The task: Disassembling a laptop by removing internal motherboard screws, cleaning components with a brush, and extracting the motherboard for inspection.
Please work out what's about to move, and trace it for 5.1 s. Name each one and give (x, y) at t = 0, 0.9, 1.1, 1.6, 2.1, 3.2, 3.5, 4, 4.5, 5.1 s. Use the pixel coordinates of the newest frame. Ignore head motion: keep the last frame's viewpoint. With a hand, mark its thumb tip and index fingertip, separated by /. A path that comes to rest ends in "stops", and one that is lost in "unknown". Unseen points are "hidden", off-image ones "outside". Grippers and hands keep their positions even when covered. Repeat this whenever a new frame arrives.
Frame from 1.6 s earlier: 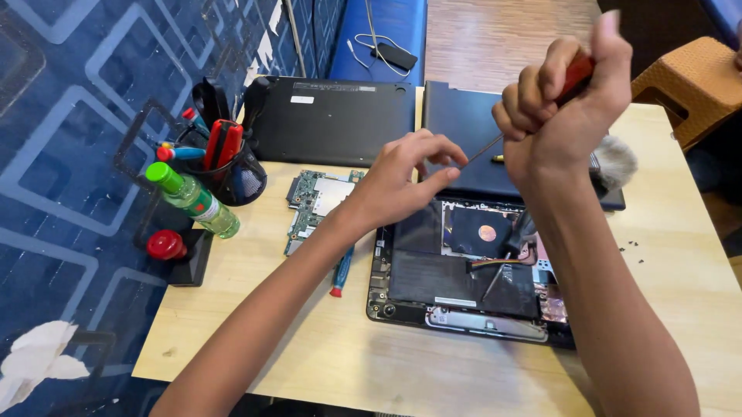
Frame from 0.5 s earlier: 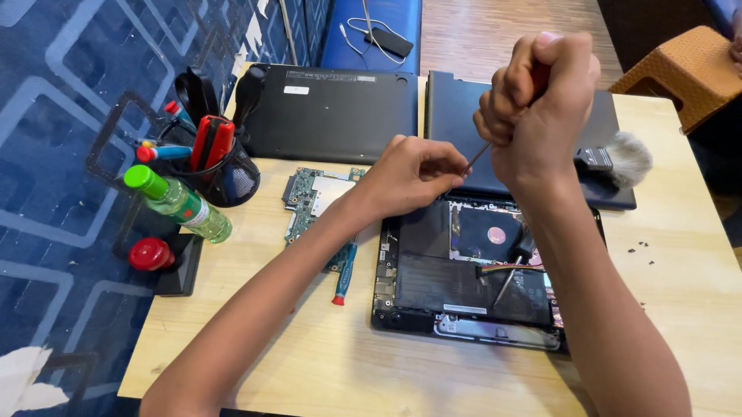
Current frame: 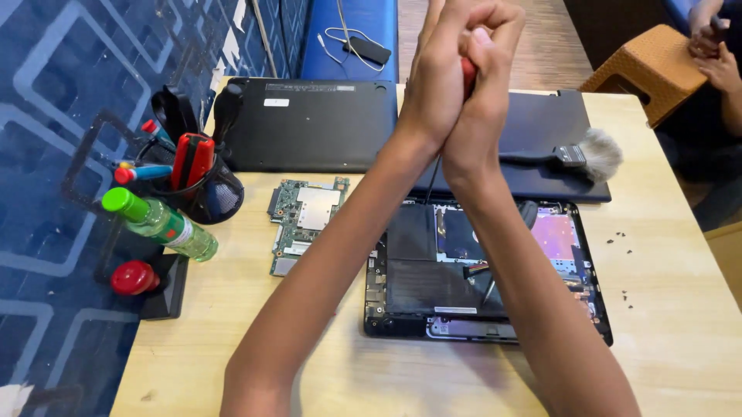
large red-handled screwdriver: (461, 98) (485, 92) (489, 117) (450, 140) (469, 127) (471, 122) (470, 127) (449, 132) (508, 145) (366, 236)
left hand: (492, 5)/(496, 23) (521, 82)/(521, 65) (499, 135)/(504, 101) (457, 168)/(463, 164) (468, 161)/(462, 165) (453, 165)/(454, 166) (454, 167)/(452, 168) (447, 174)/(426, 176) (376, 228)/(326, 242) (303, 300)/(262, 310)
right hand: (471, 35)/(464, 45) (508, 45)/(503, 48) (500, 65)/(509, 68) (459, 114)/(445, 112) (469, 109)/(469, 84) (463, 116)/(459, 77) (459, 113)/(467, 77) (433, 134)/(432, 113) (490, 102)/(528, 36) (349, 205)/(359, 174)

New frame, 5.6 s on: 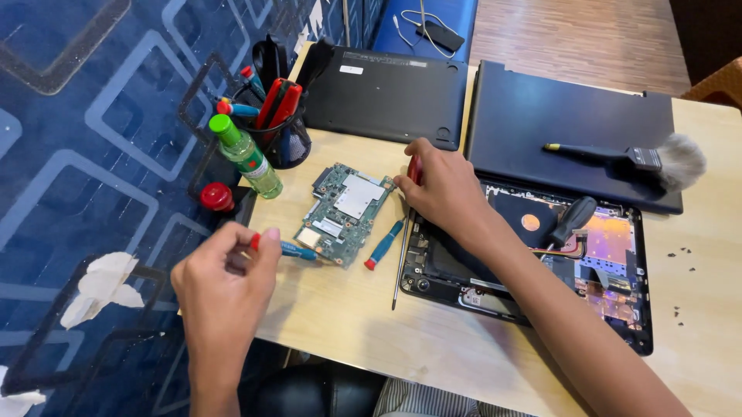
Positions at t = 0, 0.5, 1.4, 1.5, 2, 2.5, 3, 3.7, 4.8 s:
small teal screwdriver with red cap: (294, 249) (527, 141) (538, 128) (532, 126) (518, 129) (515, 129) (516, 132) (540, 121) (577, 99)
left hand: (275, 233)/(262, 264) (441, 116)/(410, 149) (501, 159)/(506, 138) (498, 158)/(504, 138) (494, 155)/(500, 136) (495, 155)/(501, 135) (495, 157)/(502, 138) (522, 120)/(540, 115) (494, 113)/(500, 91)
right hand: (396, 178)/(410, 156) (477, 150)/(460, 103) (501, 119)/(509, 106) (500, 122)/(507, 107) (497, 119)/(507, 110) (500, 118)/(510, 110) (501, 125)/(511, 114) (501, 148)/(511, 140) (512, 178)/(511, 147)

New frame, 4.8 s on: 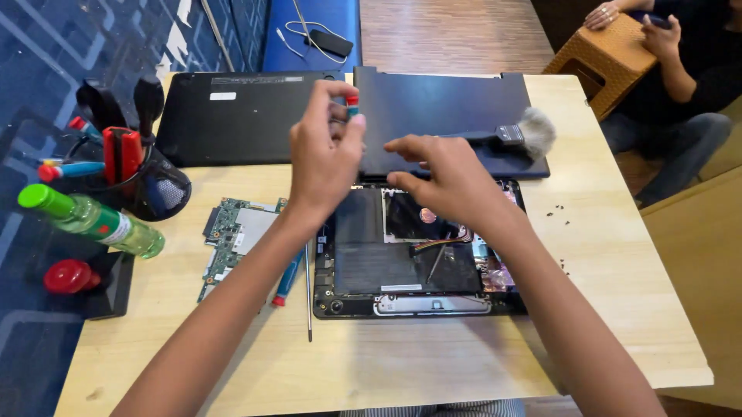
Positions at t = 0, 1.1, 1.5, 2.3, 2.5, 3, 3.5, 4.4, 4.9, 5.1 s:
small teal screwdriver with red cap: (351, 118) (289, 181) (292, 189) (297, 203) stops
dark gray-handled screwdriver: (448, 240) (456, 222) (493, 202) (626, 263) (624, 284) stops
black-handled dusting brush: (501, 137) (501, 137) (501, 137) (501, 137) (501, 137) (491, 130) (495, 146) (513, 163) (531, 166) (522, 169)
black foil sheet with round copper spot: (413, 217) (413, 217) (413, 217) (413, 217) (413, 217) (413, 217) (413, 217) (424, 170) (428, 203) (421, 207)
left hand: (356, 121)/(354, 99) (299, 171)/(285, 194) (311, 175)/(293, 170) (339, 155)/(341, 155) (452, 144)/(436, 116) (449, 131)/(444, 130) (452, 285)/(431, 180) (422, 204)/(407, 181) (413, 222)/(433, 200) (398, 220)/(427, 209)
right hand: (392, 180)/(385, 149) (459, 186)/(488, 208) (490, 174)/(512, 162) (621, 225)/(633, 219) (625, 257)/(640, 249) (601, 224)/(688, 185) (483, 154)/(492, 158) (501, 160)/(505, 159) (521, 159)/(526, 160) (512, 164)/(516, 162)

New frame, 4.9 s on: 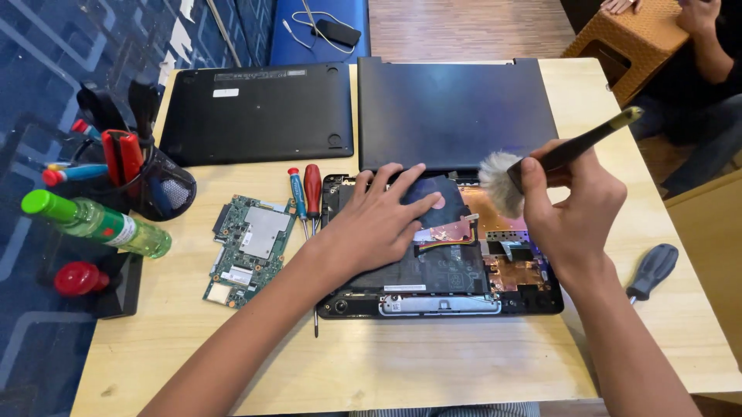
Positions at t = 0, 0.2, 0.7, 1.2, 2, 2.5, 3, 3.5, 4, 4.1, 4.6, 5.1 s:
black-handled dusting brush: (543, 164) (533, 167) (509, 169) (521, 165) (498, 177) (518, 172) (518, 166) (541, 158) (538, 162) (545, 163) (559, 159) (550, 146)
left hand: (417, 222)/(439, 199) (402, 220)/(432, 208) (411, 225)/(432, 213) (418, 224)/(427, 213) (406, 220)/(416, 202) (414, 220)/(424, 200) (408, 222)/(430, 206) (405, 222)/(427, 206) (410, 221)/(424, 204) (410, 222)/(424, 206) (407, 219)/(424, 206) (349, 161)/(359, 158)
right hand: (532, 157)/(537, 157) (522, 162)/(527, 160) (491, 171)/(498, 164) (505, 163)/(513, 155) (481, 197)/(485, 186) (500, 169)/(510, 165) (518, 181)/(510, 170) (536, 163)/(537, 163) (523, 159)/(532, 156) (530, 158)/(539, 153) (535, 153)/(546, 147) (529, 136)/(549, 137)

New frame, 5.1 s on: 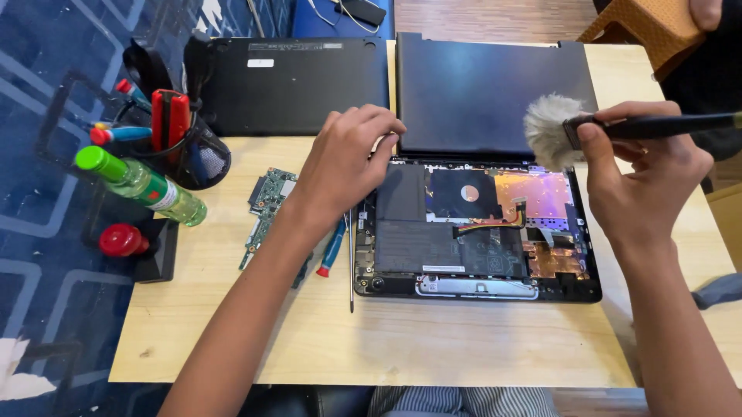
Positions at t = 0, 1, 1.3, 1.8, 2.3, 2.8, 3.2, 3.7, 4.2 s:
dark gray-handled screwdriver: (707, 297) (707, 297) (707, 297) (698, 277) (691, 277) (709, 262) (689, 284) (675, 257) (709, 245)
black-handled dusting brush: (603, 129) (471, 99) (476, 103) stops
green laptop motherboard: (269, 214) (269, 214) (269, 214) (269, 214) (269, 214) (269, 214) (288, 226) (269, 223) (504, 161)
left hand: (392, 136)/(402, 133) (355, 156)/(332, 153) (319, 128)/(294, 119) (318, 127)/(304, 124) (378, 138)/(379, 138) (336, 132)/(340, 129) (324, 232)/(268, 177) (297, 249)/(240, 200) (470, 210)/(469, 165)
right hand: (584, 117)/(606, 119) (467, 114)/(463, 88) (575, 164)/(571, 130) (687, 256)/(701, 247) (681, 275)/(708, 257) (719, 261)/(728, 245) (687, 264)/(682, 252) (694, 237)/(727, 236) (675, 181)/(700, 162)

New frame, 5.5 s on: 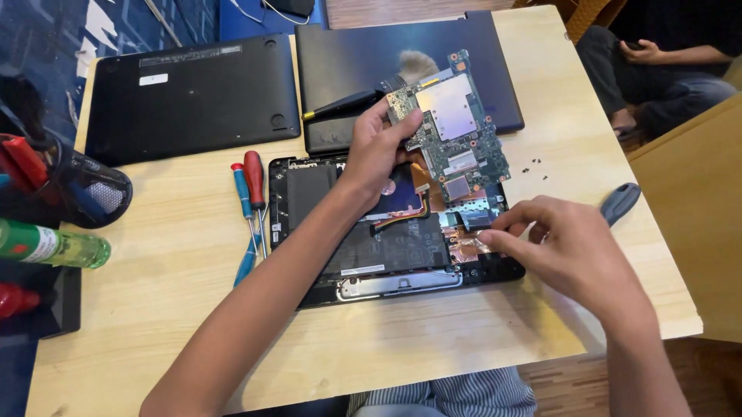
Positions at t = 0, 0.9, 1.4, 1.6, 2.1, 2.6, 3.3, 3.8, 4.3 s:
green laptop motherboard: (452, 130) (448, 134) (469, 146) (464, 147) (468, 156) (465, 153) (460, 150) (454, 143) (453, 150)
left hand: (424, 110)/(425, 96) (426, 114)/(432, 102) (445, 134)/(452, 108) (443, 134)/(451, 110) (446, 136)/(430, 98) (447, 134)/(441, 95) (444, 126)/(446, 107) (441, 122)/(442, 106) (445, 128)/(440, 94)
right hand: (482, 233)/(492, 237) (470, 208)/(479, 203) (500, 216)/(485, 198) (507, 212)/(485, 195) (518, 208)/(481, 197) (536, 159)/(499, 166) (463, 213)/(474, 172) (468, 194)/(468, 179) (479, 188)/(491, 160)

